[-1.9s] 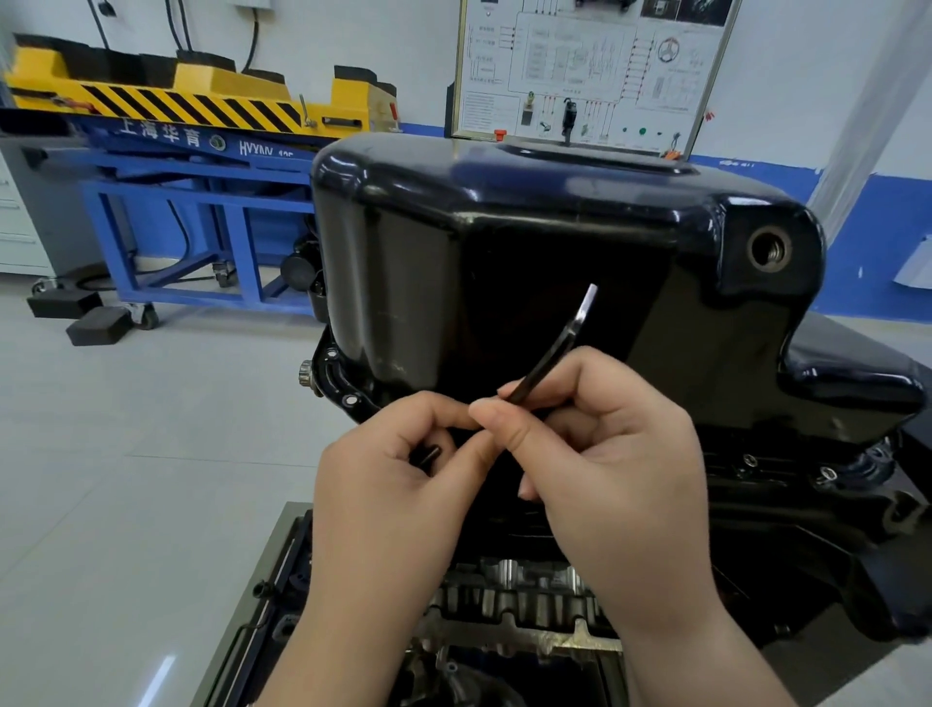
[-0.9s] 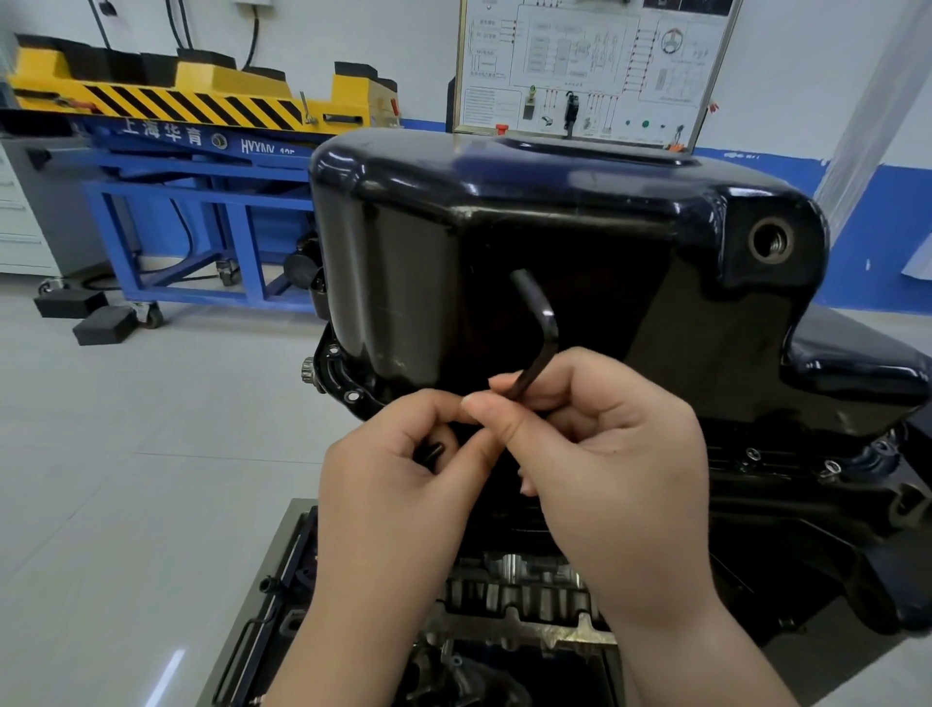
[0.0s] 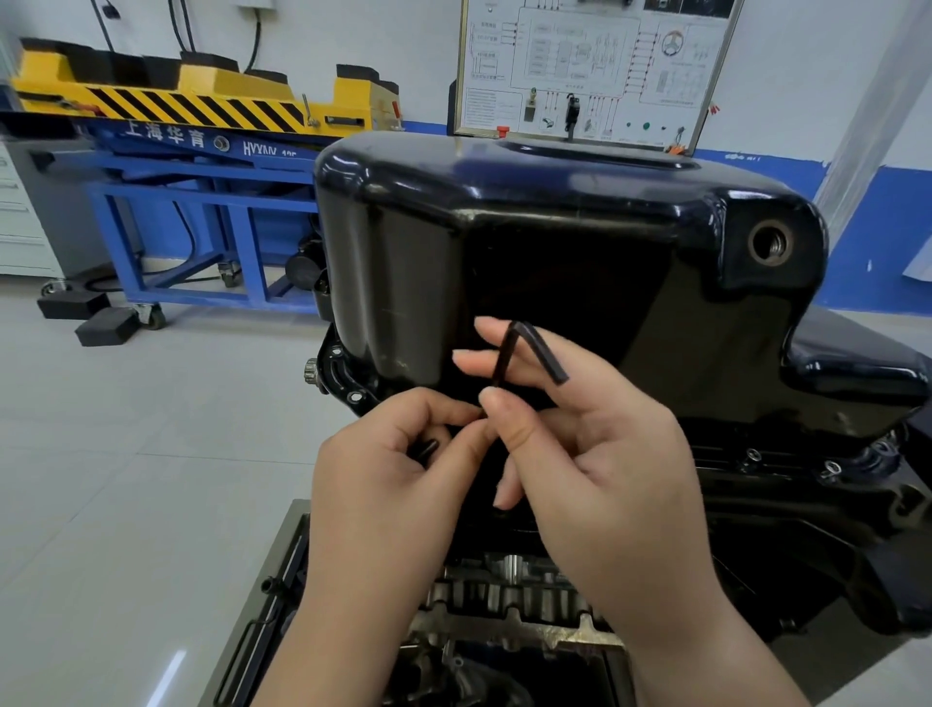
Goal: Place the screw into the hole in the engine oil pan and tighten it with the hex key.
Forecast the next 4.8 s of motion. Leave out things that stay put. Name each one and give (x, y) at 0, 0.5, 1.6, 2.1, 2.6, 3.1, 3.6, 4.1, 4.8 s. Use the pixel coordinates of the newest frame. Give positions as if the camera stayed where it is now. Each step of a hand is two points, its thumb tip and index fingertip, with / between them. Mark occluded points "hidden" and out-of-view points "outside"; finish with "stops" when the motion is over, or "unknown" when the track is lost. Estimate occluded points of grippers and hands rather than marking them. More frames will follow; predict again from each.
black L-shaped hex key: (501, 364) (512, 371) (486, 365) (499, 371) (534, 365) (543, 372) (685, 351) (883, 570) outside
handful of silver screws: (425, 449) (428, 450) hidden hidden hidden hidden hidden (791, 593) outside
left hand: (501, 418)/(495, 440) (507, 415)/(497, 442) (503, 417)/(502, 424) (494, 419)/(516, 425) (464, 404)/(468, 380) (392, 386)/(401, 373) (507, 409)/(555, 443) (783, 466)/(834, 510) outside
right hand: (484, 390)/(460, 325) (473, 389)/(474, 362) (469, 386)/(459, 371) (485, 387)/(470, 388) (507, 378)/(486, 369) (509, 380)/(500, 384) (637, 357)/(607, 359) (832, 620)/(772, 550) outside

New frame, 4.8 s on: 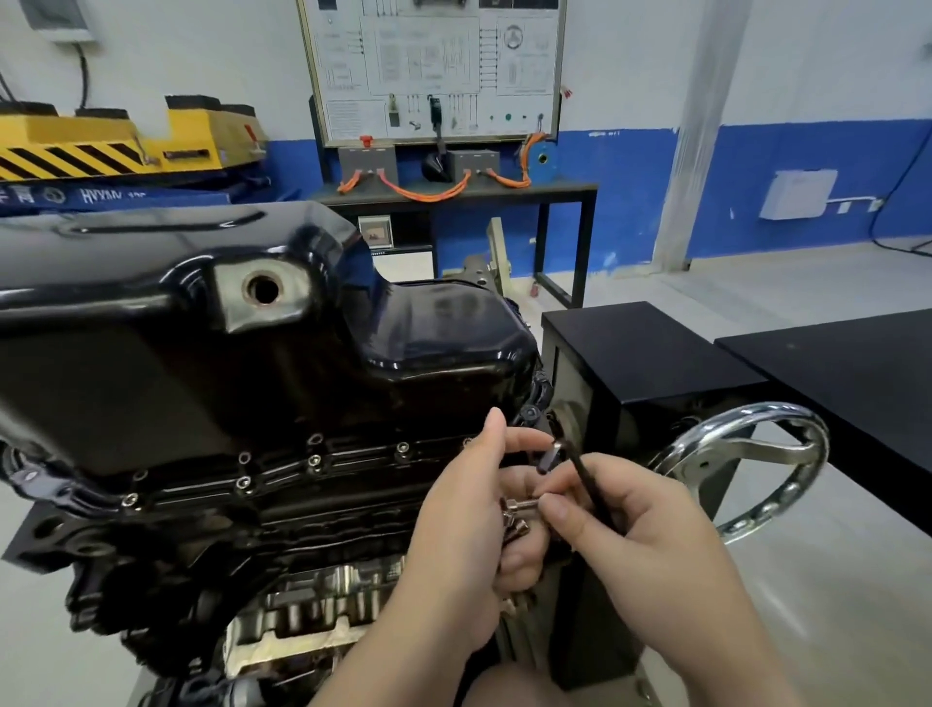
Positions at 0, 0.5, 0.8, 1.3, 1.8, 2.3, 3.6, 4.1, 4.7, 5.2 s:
black L-shaped hex key: (588, 484) (609, 447) (605, 436) (582, 389) (572, 398) (575, 396) (569, 382) (568, 381) (602, 347) (582, 313)
silver socket-head screw: (521, 504) (544, 430) (557, 414) (544, 381) (535, 390) stops
left hand: (502, 410)/(555, 443) (568, 439)/(564, 421) (572, 423)/(577, 406) (518, 461)/(533, 440) (519, 468)/(534, 423) (519, 469)/(535, 424) (550, 484)/(563, 429) unknown
right hand: (533, 501)/(528, 502) (563, 442)/(544, 449) (552, 443)/(541, 433) (530, 396)/(534, 380) (526, 405)/(529, 396) (520, 403)/(527, 404) (529, 392)/(536, 389) (525, 393)/(534, 395) (621, 277)/(566, 315) (599, 243)/(579, 302)

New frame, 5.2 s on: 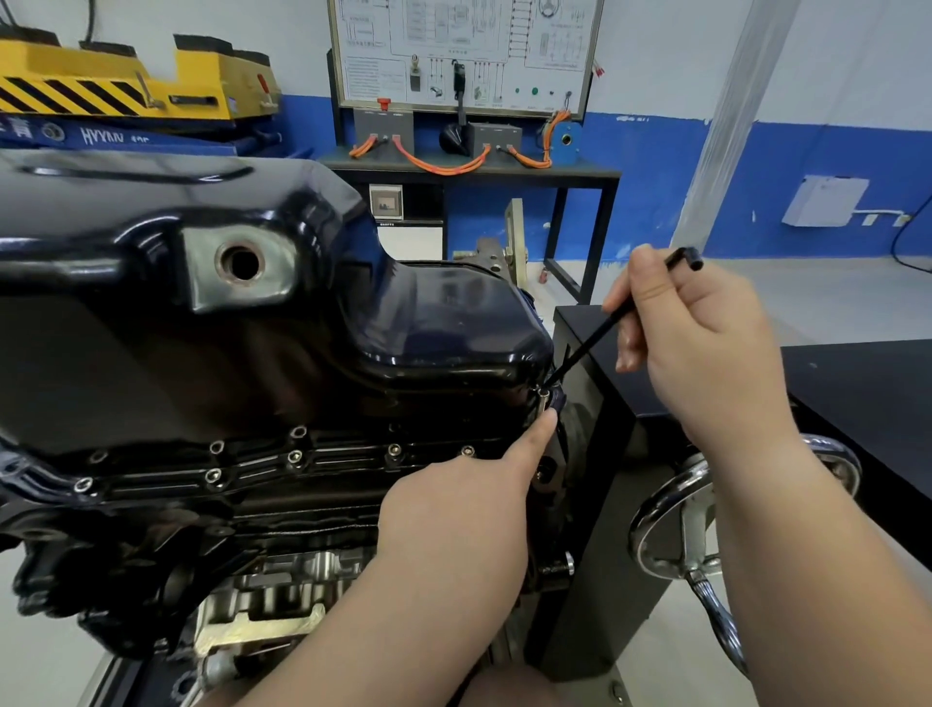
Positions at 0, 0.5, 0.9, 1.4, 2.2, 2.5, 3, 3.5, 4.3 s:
black L-shaped hex key: (612, 321) (586, 318) (581, 305) (601, 315) (601, 317) (586, 322) (577, 328) (598, 324) (584, 314)
left hand: (477, 488)/(552, 376) (484, 482)/(553, 375) (490, 475)/(552, 381) (504, 479)/(542, 388) (520, 490)/(549, 391) stops
right hand: (642, 241)/(609, 307) (569, 270)/(570, 311) (557, 312)/(545, 321) (568, 321)/(556, 320) (581, 332)/(546, 312) (574, 335)/(552, 308) (555, 330)/(569, 271) (554, 325)/(591, 348) (577, 318)/(542, 290)

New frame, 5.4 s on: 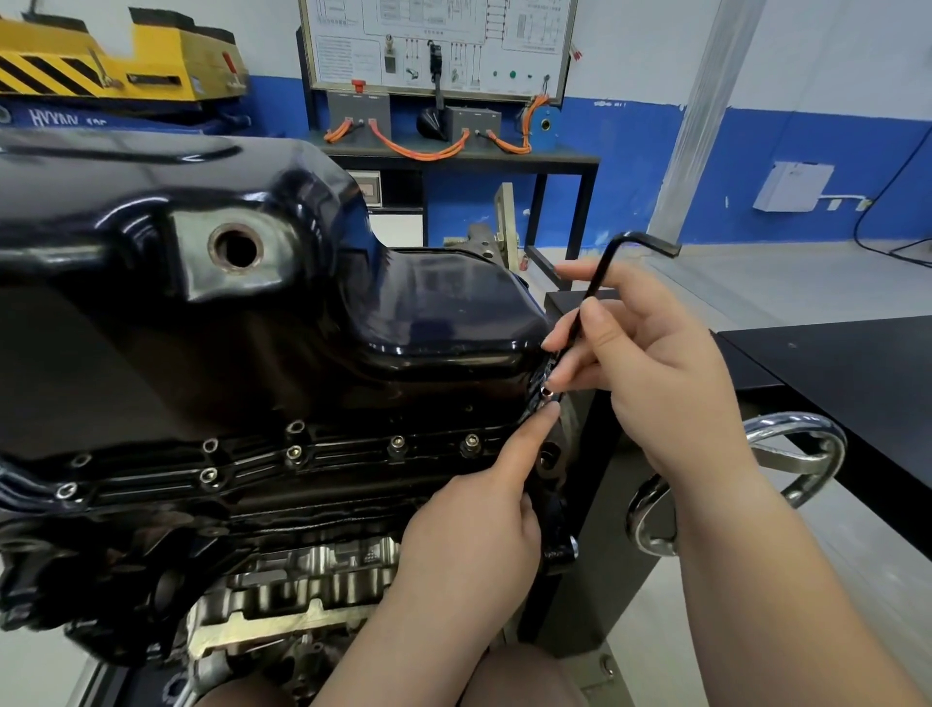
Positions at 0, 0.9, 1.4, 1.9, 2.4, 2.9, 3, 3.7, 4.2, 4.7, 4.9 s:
black L-shaped hex key: (588, 296) (587, 316) (582, 321) (579, 324) (582, 325) (584, 319) (585, 325) (590, 327) (596, 321) (589, 316) (597, 325)
left hand: (527, 478)/(553, 377) (528, 479)/(549, 378) (528, 478)/(550, 377) (527, 478)/(551, 375) (527, 480)/(559, 379) (521, 476)/(555, 379) (520, 480)/(561, 386) (536, 497)/(583, 405) (539, 505)/(583, 410) stops
right hand: (579, 301)/(550, 276) (544, 319)/(567, 335) (541, 330)/(565, 334) (534, 336)/(567, 347) (541, 338)/(570, 350) (551, 329)/(557, 345) (546, 333)/(573, 349) (558, 331)/(573, 343) (566, 318)/(588, 340) (570, 321)/(552, 324) (556, 331)/(588, 349)

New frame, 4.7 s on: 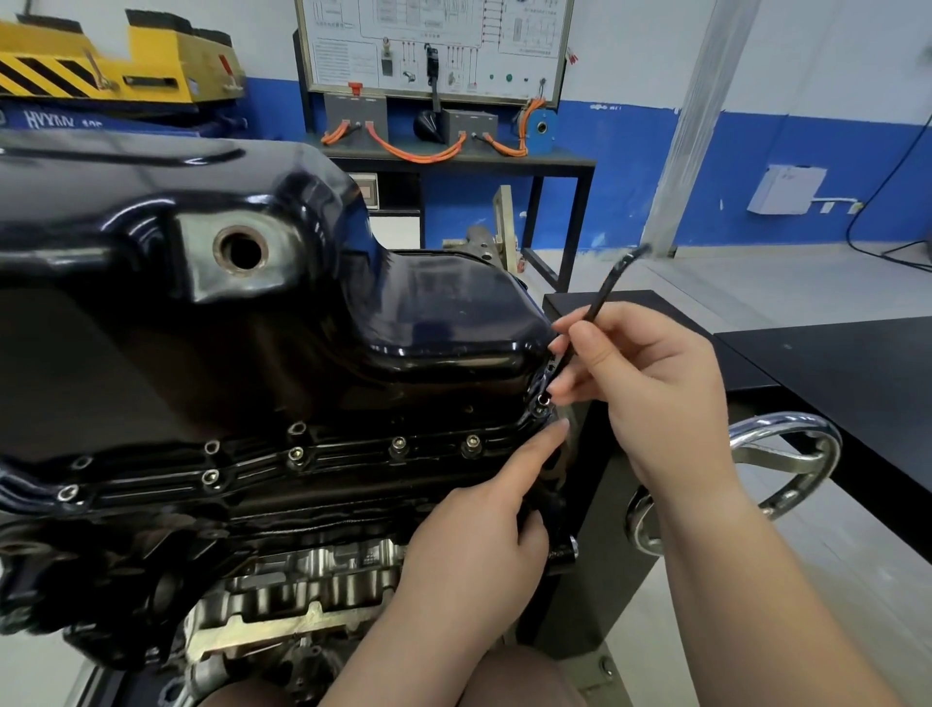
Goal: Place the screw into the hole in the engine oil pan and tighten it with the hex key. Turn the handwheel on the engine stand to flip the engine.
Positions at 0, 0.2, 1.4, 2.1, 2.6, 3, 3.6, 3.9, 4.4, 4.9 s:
black L-shaped hex key: (590, 316) (598, 326) (584, 326) (611, 347) (701, 322) (662, 463) (716, 464) (753, 324) (583, 102) (547, 177)
silver socket-head screw: hidden hidden hidden hidden hidden (593, 474) (631, 496) (663, 329) (505, 94) (502, 236)
handful of silver screws: hidden hidden hidden hidden (536, 502) (559, 516) (597, 539) hidden hidden hidden
left hand: (541, 509)/(585, 411) (544, 508)/(585, 411) (542, 509)/(580, 413) (544, 513)/(587, 410) (547, 380)/(593, 397) (573, 344)/(612, 386) (633, 411)/(660, 483) (653, 337)/(674, 398) (491, 122)/(509, 109) (505, 251)/(512, 238)
right hand: (570, 322)/(553, 324) (557, 331)/(588, 349) (565, 334)/(558, 341) (585, 343)/(591, 368) (663, 342)/(643, 379) (594, 486)/(581, 460) (642, 475)/(628, 462) (680, 334)/(615, 305) (559, 74)/(523, 95) (535, 144)/(526, 185)

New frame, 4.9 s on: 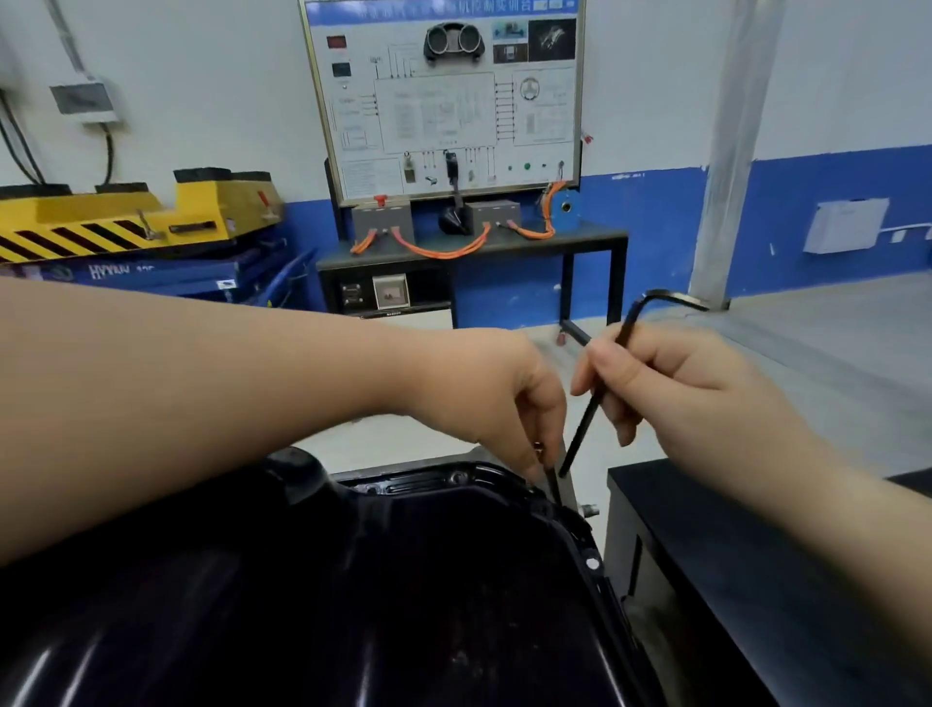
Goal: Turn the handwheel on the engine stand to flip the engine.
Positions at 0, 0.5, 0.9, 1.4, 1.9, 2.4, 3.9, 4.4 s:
black L-shaped hex key: (603, 379) (710, 336) outside outside outside outside outside hidden
silver socket-head screw: (540, 453) (531, 477) (590, 447) outside outside (562, 634) (322, 656) (278, 690)
engine with black oil pan: (291, 641) (291, 641) (291, 641) (291, 641) (291, 641) outside outside hidden
left hand: (548, 475)/(557, 461) (537, 479)/(558, 481) (608, 438)/(617, 445) outside outside (572, 540)/(601, 622) (373, 599)/(358, 661) (333, 626)/(314, 691)
right hand: (578, 331)/(570, 389) (692, 282)/(675, 360) outside outside outside outside outside unknown

